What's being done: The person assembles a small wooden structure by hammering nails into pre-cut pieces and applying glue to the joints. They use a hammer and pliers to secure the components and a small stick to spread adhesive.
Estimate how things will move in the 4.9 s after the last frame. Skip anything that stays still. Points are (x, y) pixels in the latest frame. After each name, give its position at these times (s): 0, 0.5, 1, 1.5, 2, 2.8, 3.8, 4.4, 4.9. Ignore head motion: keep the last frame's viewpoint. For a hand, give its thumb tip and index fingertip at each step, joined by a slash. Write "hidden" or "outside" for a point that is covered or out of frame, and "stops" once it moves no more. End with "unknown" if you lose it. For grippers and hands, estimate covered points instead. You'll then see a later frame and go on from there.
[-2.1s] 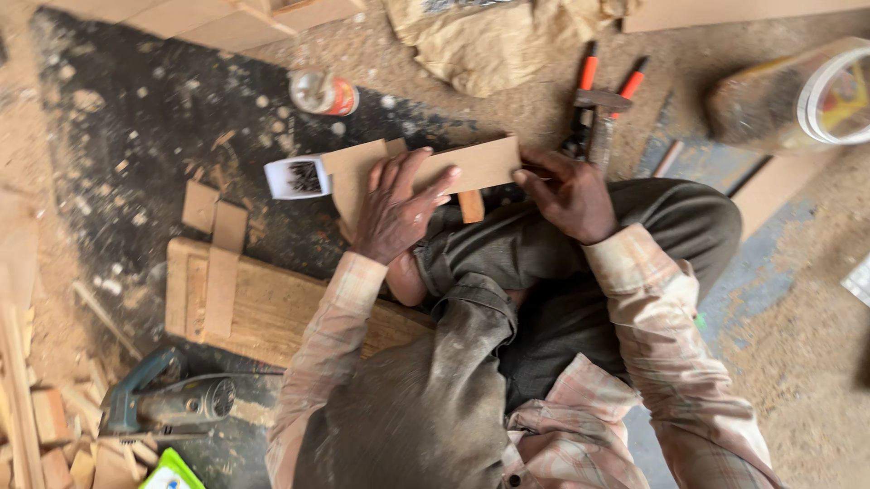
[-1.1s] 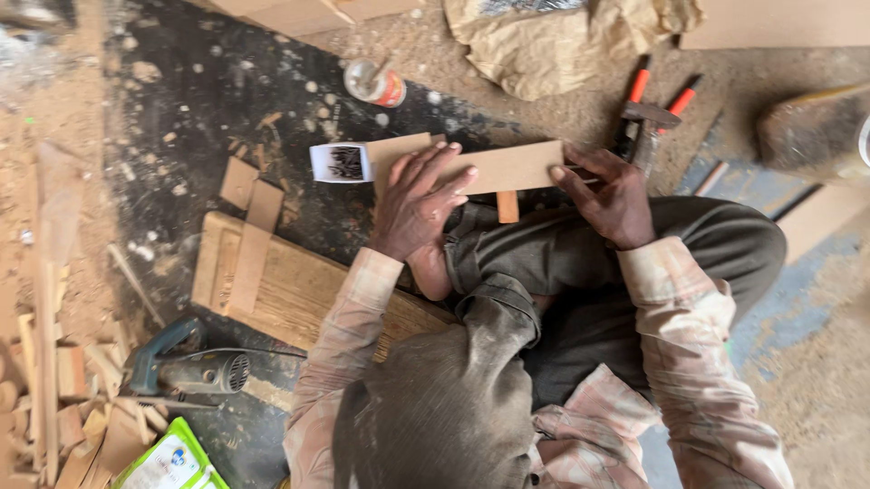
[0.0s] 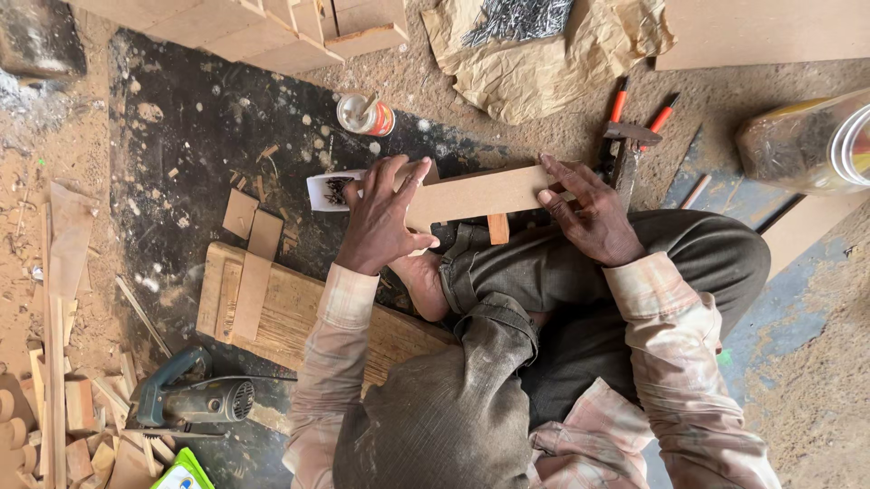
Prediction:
L-shaped brown fibreboard panel: (469, 197) (507, 149) (519, 95) (508, 100) stops
small glue jar with orange label: (366, 117) (366, 117) (366, 117) (368, 115) (463, 166) (477, 179) (478, 179) (389, 176) (311, 265)
thin wooden glue stick: (368, 106) (368, 106) (368, 106) (376, 104) (521, 200) (540, 221) (572, 203) (557, 208) (464, 234)
left hand: (433, 251)/(424, 162) (466, 221)/(453, 138) (505, 153)/(482, 78) (391, 124)/(352, 96) (475, 187)/(466, 141) (492, 193)/(470, 153) (490, 198)/(472, 155) (410, 191)/(369, 157) (333, 267)/(284, 261)
right hand: (540, 200)/(546, 154) (586, 174)/(569, 144) (565, 180)/(563, 150) (571, 175)/(585, 142) (524, 220)/(526, 186) (530, 233)/(551, 221) (592, 213)/(616, 206) (606, 207)/(621, 197) (501, 232)/(520, 220)

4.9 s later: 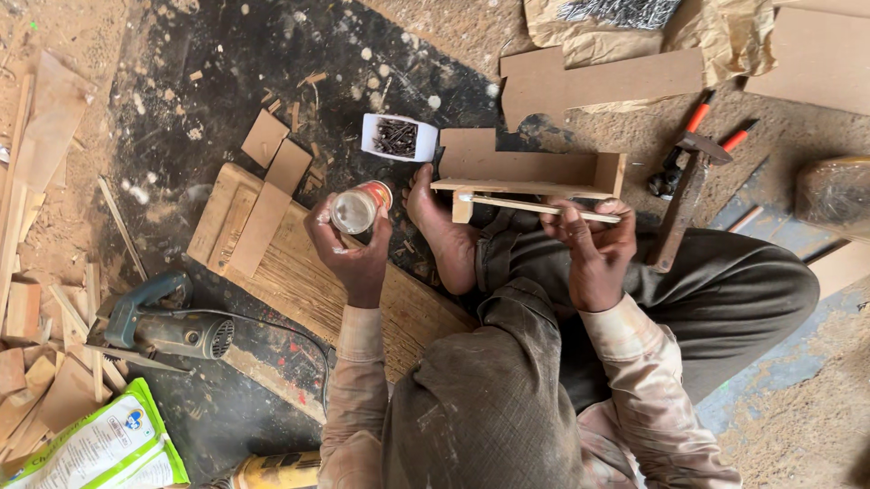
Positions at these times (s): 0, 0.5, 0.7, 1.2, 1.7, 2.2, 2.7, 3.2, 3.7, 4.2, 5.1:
thin wooden glue stick: (540, 208) (500, 197) (504, 198) (534, 207) (564, 218) (585, 229) (598, 238) (609, 244) (612, 245) (612, 247) (625, 254)
left hand: (380, 214)/(334, 195) (382, 216)/(341, 196) (379, 217)/(339, 195) (379, 220)/(340, 197) (382, 222)/(344, 197) (382, 225)/(344, 199) stops
right hand: (574, 215)/(597, 207) (527, 207)/(551, 197) (532, 207)/(556, 199) (562, 219)/(587, 213) (592, 233)/(619, 231) (610, 247)/(638, 248) (619, 259)/(648, 259) (639, 269)/(655, 269) (639, 271)/(660, 270) (633, 276)/(651, 273) (644, 288)/(660, 285)

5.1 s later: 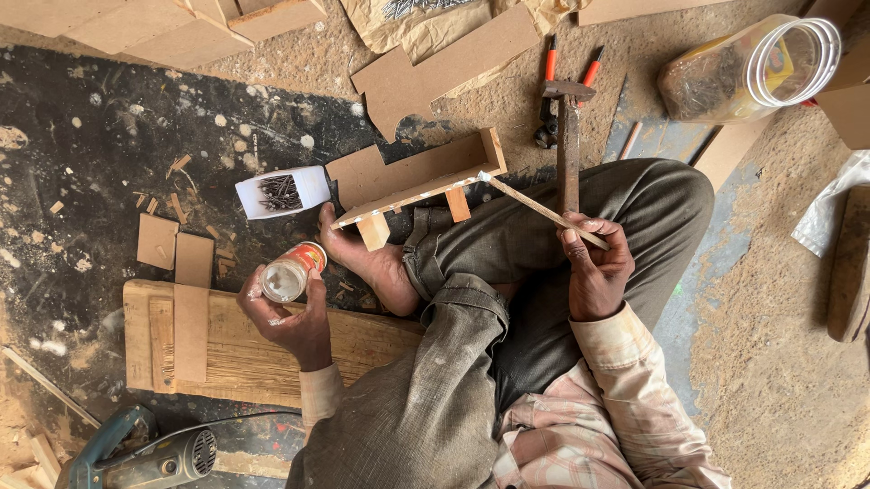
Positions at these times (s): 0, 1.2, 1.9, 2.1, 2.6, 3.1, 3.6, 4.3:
small glue jar with orange label: (292, 273) (287, 274) (288, 273) (285, 276) (283, 276) (286, 274) (276, 276) (392, 205)
thin wooden glue stick: (544, 211) (562, 137) (563, 144) (564, 144) (560, 143) (563, 140) (584, 130) (519, 189)
left hand: (312, 277)/(265, 268) (307, 278)/(260, 270) (308, 279)/(261, 270) (306, 280)/(256, 272) (305, 278)/(256, 271) (306, 278)/(257, 270) (299, 280)/(244, 271) (413, 221)/(382, 181)
right hand: (572, 234)/(584, 226) (608, 136)/(620, 119) (606, 137)/(619, 114) (607, 135)/(621, 111) (606, 130)/(612, 109) (596, 124)/(604, 105) (626, 112)/(635, 96) (553, 188)/(597, 154)

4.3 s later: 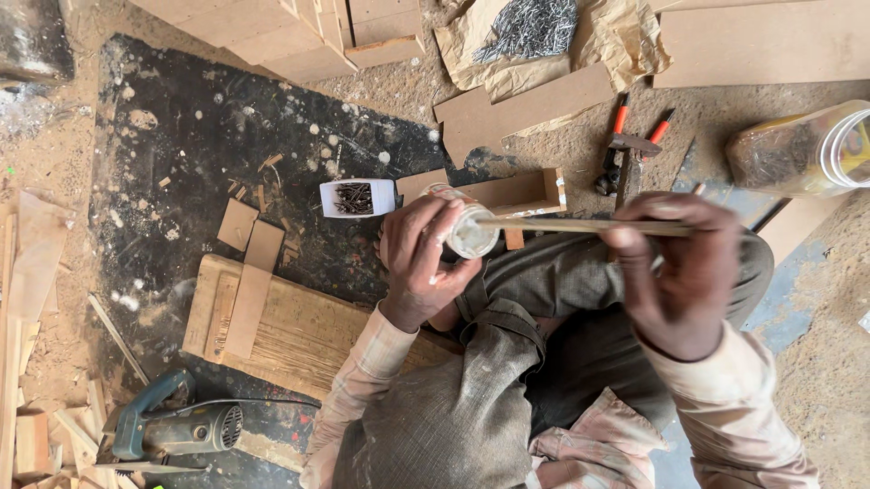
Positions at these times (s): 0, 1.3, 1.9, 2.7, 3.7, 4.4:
small glue jar with orange label: (462, 224) (442, 148) stops
thin wooden glue stick: (585, 225) (426, 128) (416, 132) stops
left hand: (474, 243)/(457, 201) (450, 166)/(435, 121) (395, 180)/(392, 135) (383, 209)/(371, 172) (432, 239)/(404, 210) (431, 239)/(403, 211)
right hand: (617, 229)/(663, 204) (613, 189)/(559, 173) (609, 181)/(564, 158) (587, 181)/(563, 175) (610, 209)/(564, 186) (614, 249)/(570, 211)

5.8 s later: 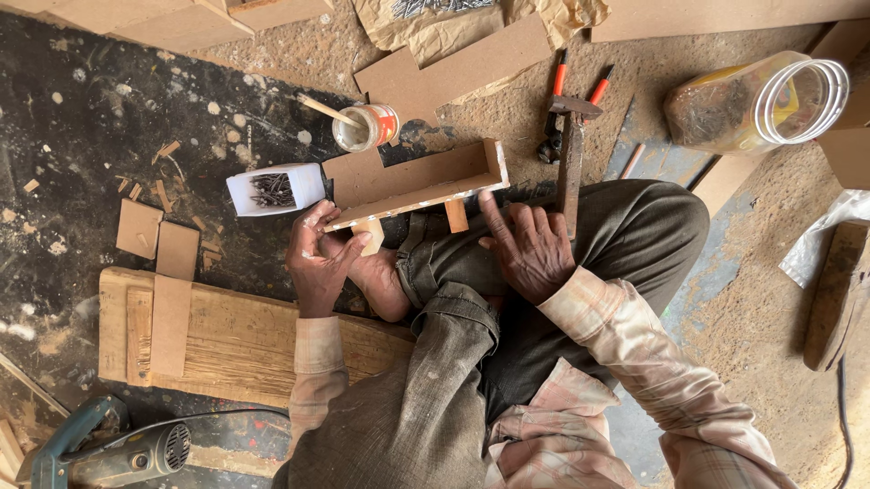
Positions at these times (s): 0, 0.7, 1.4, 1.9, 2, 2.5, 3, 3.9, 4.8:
left hand: (369, 236)/(329, 205) (368, 236)/(327, 205) (366, 235)/(327, 204) (366, 235)/(325, 204) (365, 234)/(324, 203) (365, 234)/(323, 203) (368, 243)/(314, 200) (374, 256)/(310, 197) (374, 252)/(310, 197)
right hand: (485, 241)/(491, 191) (445, 252)/(460, 191) (428, 256)/(427, 199) (404, 268)/(404, 207) (398, 265)/(400, 204) (377, 268)/(368, 214) (356, 274)/(344, 221) (379, 280)/(387, 207) (376, 281)/(381, 214)

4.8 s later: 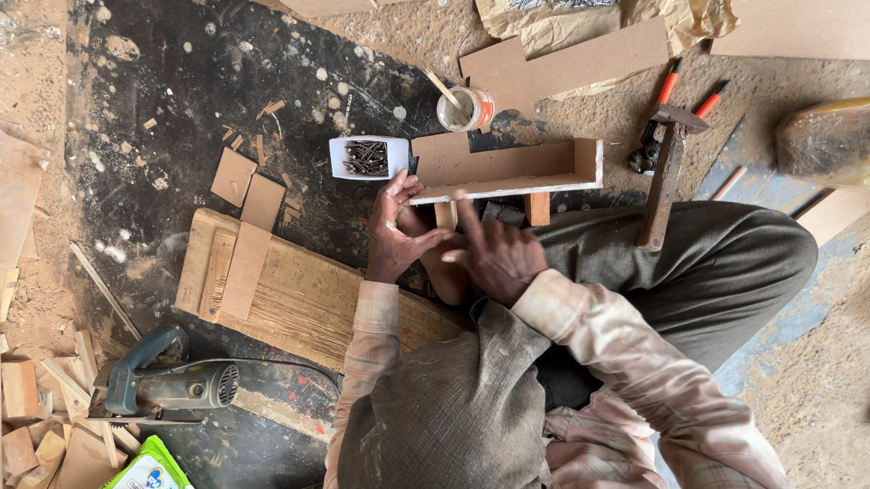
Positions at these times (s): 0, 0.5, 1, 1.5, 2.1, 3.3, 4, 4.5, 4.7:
L-shaped brown fibreboard panel: (560, 72) (560, 72) (560, 72) (560, 72) (560, 72) (550, 113) (528, 169) stops
small glue jar with orange label: (465, 109) (465, 109) (465, 109) (465, 109) (421, 71) (475, 55) stops
thin wooden glue stick: (444, 91) (444, 91) (444, 91) (444, 91) (413, 35) (445, 27) stops
left hand: (453, 233)/(403, 170) (449, 227)/(401, 168) (454, 238)/(402, 176) (468, 151)/(413, 77) (440, 90)/(409, 53) (524, 138)/(541, 82) (490, 201)/(502, 149) (538, 203)/(556, 142) (546, 194)/(573, 164)
right hand: (450, 261)/(468, 196) (424, 254)/(426, 193) (559, 217)/(606, 157) (617, 175)/(689, 115) (621, 172)/(686, 111) (611, 194)/(677, 104) stops

